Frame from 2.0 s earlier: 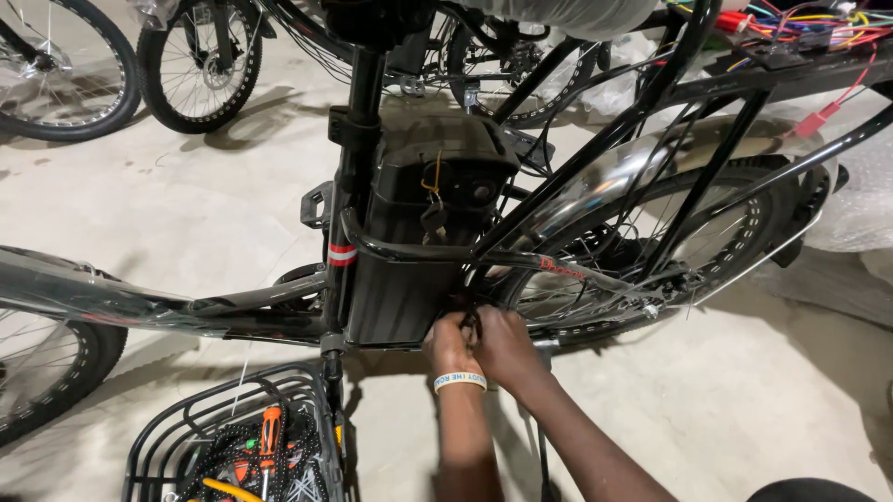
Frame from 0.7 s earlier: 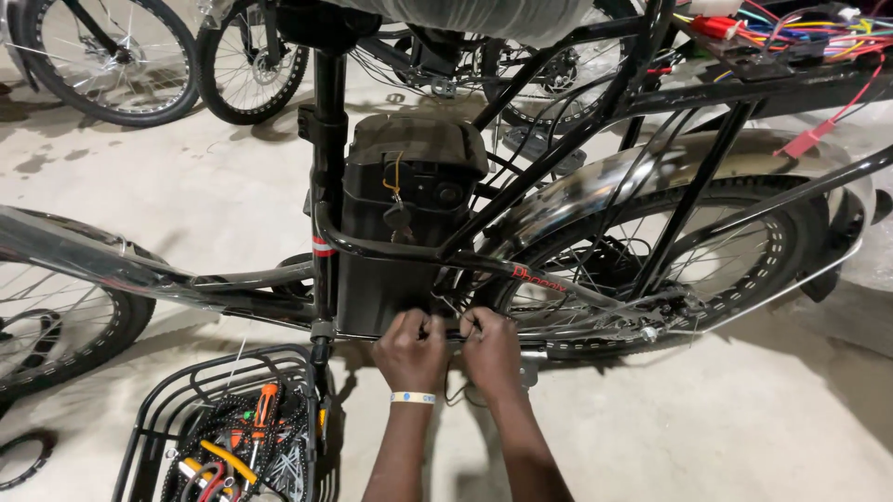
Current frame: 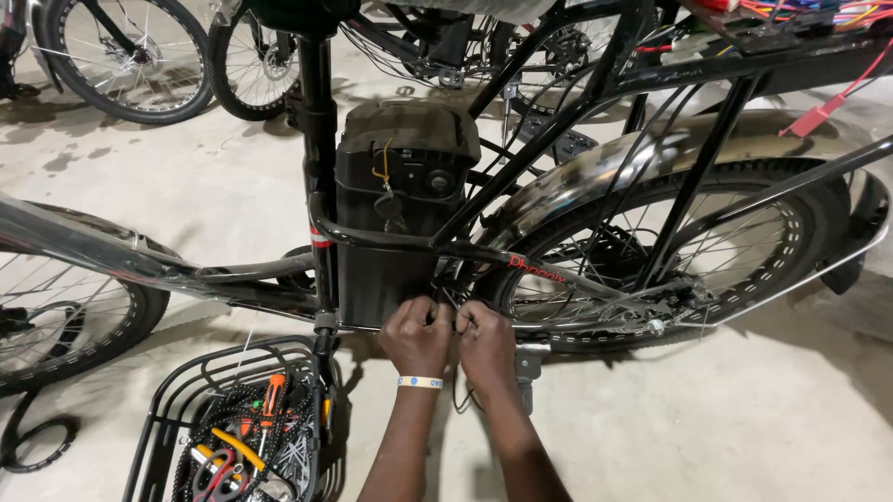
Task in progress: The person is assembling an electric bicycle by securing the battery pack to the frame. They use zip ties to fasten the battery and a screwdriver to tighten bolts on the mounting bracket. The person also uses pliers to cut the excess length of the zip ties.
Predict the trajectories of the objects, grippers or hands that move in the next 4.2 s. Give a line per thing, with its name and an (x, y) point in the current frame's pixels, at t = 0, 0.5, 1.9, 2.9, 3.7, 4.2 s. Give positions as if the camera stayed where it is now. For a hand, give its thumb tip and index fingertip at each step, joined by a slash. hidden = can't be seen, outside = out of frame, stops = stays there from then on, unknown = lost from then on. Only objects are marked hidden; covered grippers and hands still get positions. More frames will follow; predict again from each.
left hand: (433, 308)/(432, 321) (435, 304)/(435, 319) (394, 337)/(374, 331) (377, 297)/(327, 275) (370, 319)/(332, 300) (294, 406)/(273, 403)
right hand: (479, 322)/(462, 328) (468, 331)/(461, 337) (448, 295)/(448, 317) (462, 288)/(451, 291) (449, 300)/(459, 290) (259, 385)/(263, 389)

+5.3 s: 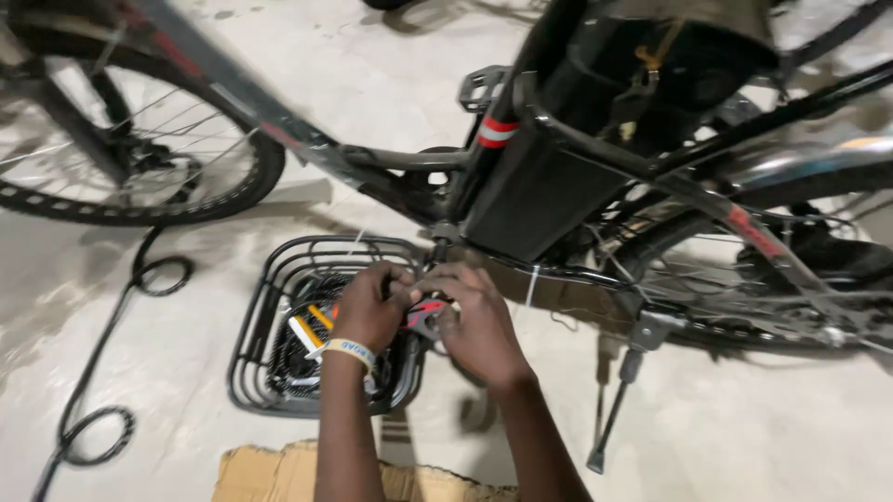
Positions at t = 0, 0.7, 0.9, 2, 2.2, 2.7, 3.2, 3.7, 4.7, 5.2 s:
red and grey scissors: (426, 315) (589, 361) (632, 361) (612, 309) (608, 316) (607, 321) (613, 325) stops
white zip tie: (532, 284) (532, 284) (532, 284) (549, 265) stops
left hand: (415, 296)/(413, 287) (534, 255)/(535, 248) (537, 255)/(530, 267) (542, 278)/(544, 273) stops
right hand: (449, 312)/(418, 289) (608, 388)/(604, 370) (638, 387)/(637, 383) (615, 316)/(628, 341) (611, 327)/(621, 351) (610, 335)/(619, 355) (616, 334)/(626, 360) (619, 335)/(631, 359) (617, 332)/(630, 357) (611, 348)/(628, 362)

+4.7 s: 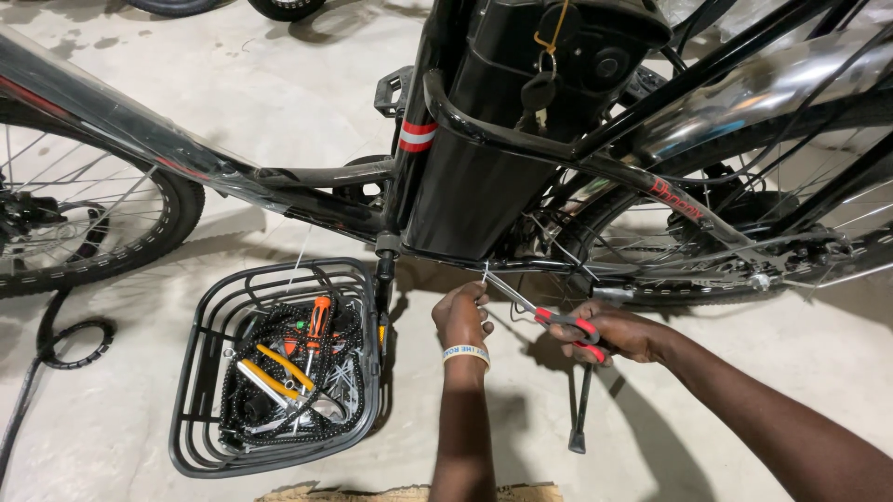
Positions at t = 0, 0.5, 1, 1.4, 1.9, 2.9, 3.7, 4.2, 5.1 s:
red and grey scissors: (554, 321) (553, 325) (510, 342) (402, 315) (344, 296) (329, 287) (313, 278) (314, 272) (329, 269)
white zip tie: (486, 273) (486, 274) (412, 269) (253, 275) hidden hidden hidden hidden hidden
white zip tie: (299, 258) (299, 258) (299, 258) (301, 246) (303, 236) (308, 237) (294, 243) (293, 242) (295, 263)
left hand: (480, 288)/(483, 285) (481, 287)/(482, 285) (417, 283)/(415, 274) (279, 273)/(249, 249) (303, 236)/(303, 225) (313, 239)/(314, 229) (305, 241)/(304, 233) (303, 241)/(302, 231) (309, 261)/(310, 253)
right hand: (555, 331)/(571, 353) (551, 348)/(570, 358) (521, 368)/(549, 366) (396, 334)/(418, 349) (355, 322)/(380, 332) (337, 311)/(365, 321) (314, 300)/(355, 291) (324, 291)/(346, 302) (338, 289)/(368, 286)

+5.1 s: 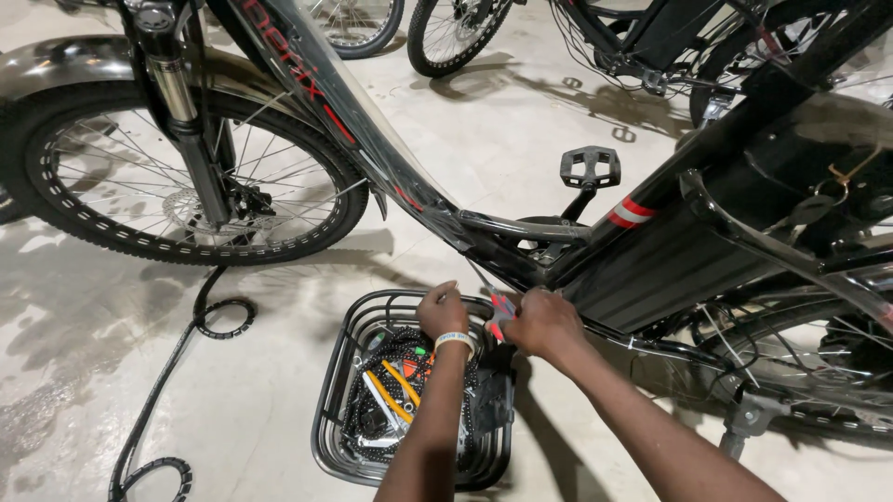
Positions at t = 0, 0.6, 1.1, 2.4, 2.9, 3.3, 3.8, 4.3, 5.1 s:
red and grey scissors: (498, 307) (453, 294) (339, 223) (316, 193) (298, 172) (300, 175) (294, 167) (310, 199) (563, 326)
left hand: (455, 291)/(456, 284) (412, 282)/(407, 283) (277, 138)/(282, 123) (279, 137)/(283, 125) (281, 139)/(281, 128) (277, 140)/(281, 125) (283, 139)/(283, 122) (273, 167)/(277, 160) (533, 335)/(540, 345)
right hand: (509, 328)/(528, 331) (440, 305)/(464, 335) (345, 234)/(349, 263) (314, 214)/(335, 238) (296, 191)/(324, 225) (303, 193)/(328, 228) (292, 190)/(319, 220) (316, 223)/(332, 245) (554, 360)/(585, 378)

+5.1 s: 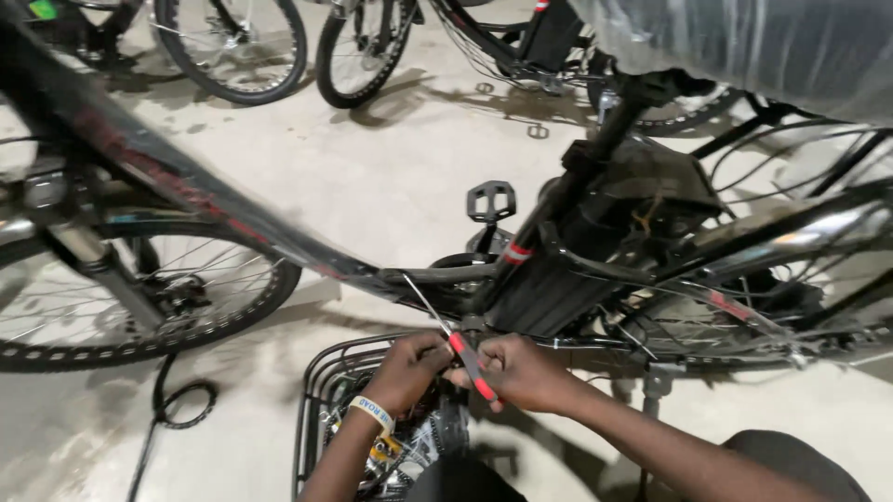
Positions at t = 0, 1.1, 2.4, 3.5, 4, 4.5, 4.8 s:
red and grey scissors: (460, 349) (618, 355) (606, 354) (628, 426) (643, 446) (616, 360) (611, 370)
left hand: (444, 355)/(453, 362) (579, 316)/(577, 316) (578, 321)/(579, 313) (578, 297)/(572, 309) (583, 325)/(584, 324) (601, 355)/(585, 365) (584, 366)/(568, 373)
right hand: (456, 382)/(486, 390) (621, 344)/(605, 390) (599, 347)/(598, 392) (651, 460)/(657, 464) (667, 472)/(690, 482) (640, 370)/(649, 361) (638, 387)/(638, 368)

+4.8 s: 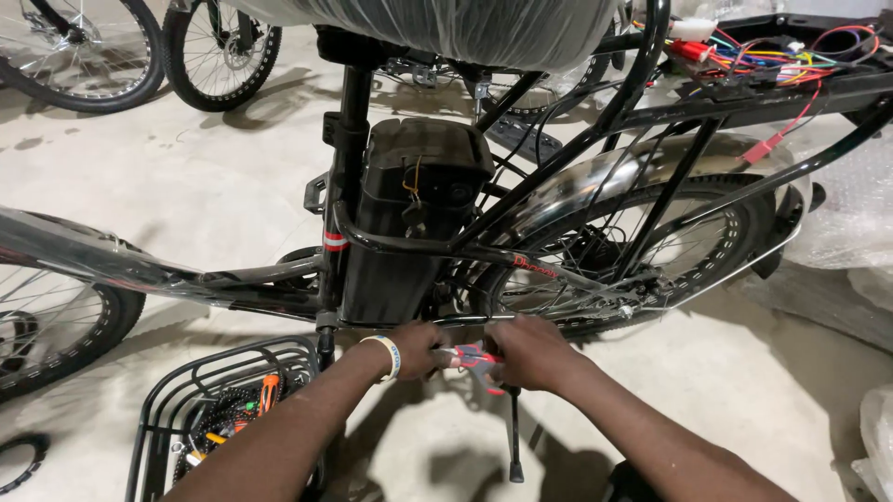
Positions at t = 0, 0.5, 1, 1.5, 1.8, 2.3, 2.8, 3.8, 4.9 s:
red and grey scissors: (472, 361) (460, 366) (307, 424) (282, 468) hidden hidden hidden hidden (247, 433)
left hand: (451, 360)/(437, 370) (447, 379)/(444, 367) (338, 352)/(333, 342) (319, 367)/(321, 356) (340, 359)/(324, 345) (390, 341)/(372, 333) (420, 315)/(414, 311) (421, 307)/(410, 323) (473, 262)/(463, 270)
right hand: (496, 375)/(499, 355) (476, 378)/(484, 364) (351, 412)/(357, 392) (295, 494)/(311, 482) (314, 465)/(316, 421) (476, 309)/(482, 311) (491, 277)/(496, 279) (475, 275)/(478, 278) (521, 220)/(533, 219)

